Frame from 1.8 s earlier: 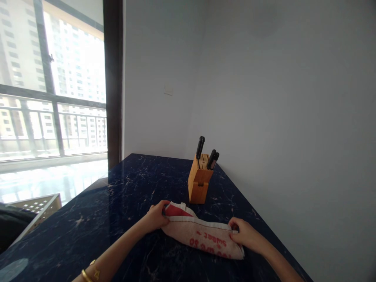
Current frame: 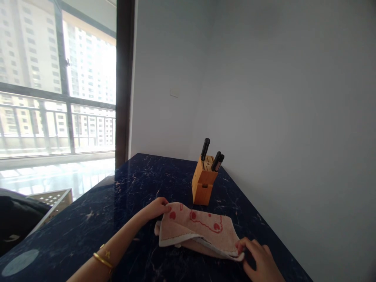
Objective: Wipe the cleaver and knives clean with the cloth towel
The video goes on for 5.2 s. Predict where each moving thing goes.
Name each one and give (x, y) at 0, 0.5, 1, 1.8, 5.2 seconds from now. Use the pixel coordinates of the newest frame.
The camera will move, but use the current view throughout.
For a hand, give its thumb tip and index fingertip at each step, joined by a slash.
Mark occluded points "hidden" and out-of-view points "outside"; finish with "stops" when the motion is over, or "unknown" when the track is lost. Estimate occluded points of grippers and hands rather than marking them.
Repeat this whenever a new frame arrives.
pink towel with red print: (198, 230) (195, 231) (202, 234) (198, 238) (189, 249)
left hand: (171, 206)/(171, 205) (160, 219)/(166, 214) (166, 216)/(171, 216) (165, 200)/(168, 200) (147, 221)/(152, 224)
right hand: (247, 261)/(238, 255) (232, 255)/(219, 249) (174, 241)/(169, 242) (172, 240)/(167, 238) (240, 261)/(242, 268)

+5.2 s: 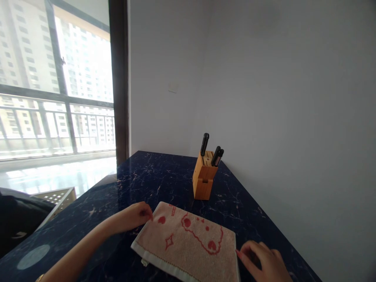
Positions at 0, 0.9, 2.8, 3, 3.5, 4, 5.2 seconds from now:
pink towel with red print: (190, 243) (190, 241) (192, 234) (194, 233) (201, 232) (204, 228) (205, 229)
left hand: (148, 217)/(153, 219) (163, 204)/(160, 206) (147, 253)/(157, 240) (147, 256)/(160, 239) (158, 229)/(167, 229) (169, 209)/(175, 206) (195, 247)/(202, 242)
right hand: (240, 253)/(243, 260) (235, 234)/(238, 242) (237, 255)/(235, 259) (234, 239)/(235, 245) (237, 232)/(238, 239) (235, 222)/(235, 222) (234, 211)/(238, 214)

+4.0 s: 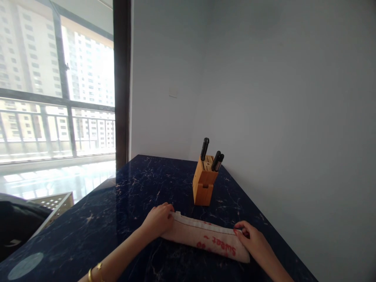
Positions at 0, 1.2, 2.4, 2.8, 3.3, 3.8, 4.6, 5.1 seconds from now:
pink towel with red print: (204, 237) (206, 237) (206, 236) (190, 232) (171, 234) (187, 229) (207, 213) (207, 215)
left hand: (169, 215)/(175, 213) (195, 257)/(202, 252) (209, 278)/(209, 250) outside/(209, 249) (195, 281)/(200, 273) (170, 242)/(177, 232) (199, 193)/(189, 177) (210, 188)/(197, 171)
right hand: (236, 230)/(236, 229) (235, 218)/(239, 221) (240, 229)/(241, 230) (198, 209)/(199, 201) (171, 212)/(176, 210) (207, 230)/(208, 227) (223, 208)/(224, 205) (223, 215)/(224, 209)

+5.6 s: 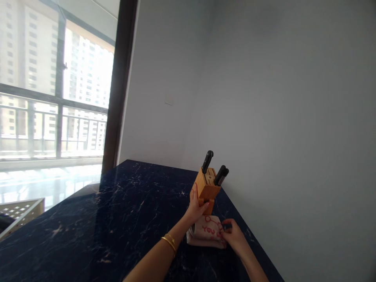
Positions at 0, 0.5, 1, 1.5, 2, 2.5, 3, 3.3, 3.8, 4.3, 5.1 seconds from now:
right hand: (222, 231)/(223, 224) (226, 225)/(231, 224) (164, 259)/(166, 233) (161, 280)/(165, 241) outside/(166, 239) outside/(165, 241) outside/(163, 243) outside/(162, 244) outside/(160, 247) outside/(160, 249) unknown

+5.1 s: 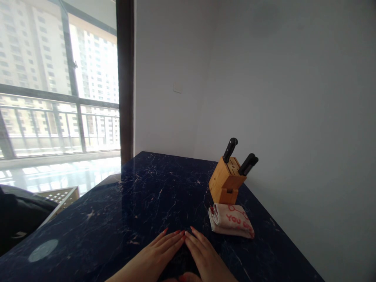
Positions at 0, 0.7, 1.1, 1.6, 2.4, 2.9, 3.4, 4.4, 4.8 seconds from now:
wooden knife block with knives: (227, 182) (227, 182) (227, 182) (227, 182) (227, 182) (224, 183) (209, 181) (158, 184) (149, 180)

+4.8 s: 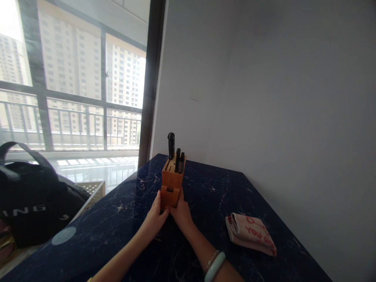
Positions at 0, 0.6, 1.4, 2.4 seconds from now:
pink towel with red print: (251, 233) (251, 233) (247, 230) (150, 209)
wooden knife block with knives: (173, 182) (164, 175) stops
left hand: (167, 208)/(160, 190) (160, 197)/(152, 184) (175, 223)/(188, 206) (191, 265)/(186, 272)
right hand: (169, 207)/(180, 187) (162, 200)/(175, 184) (270, 252)/(257, 237) (136, 220)/(137, 221)

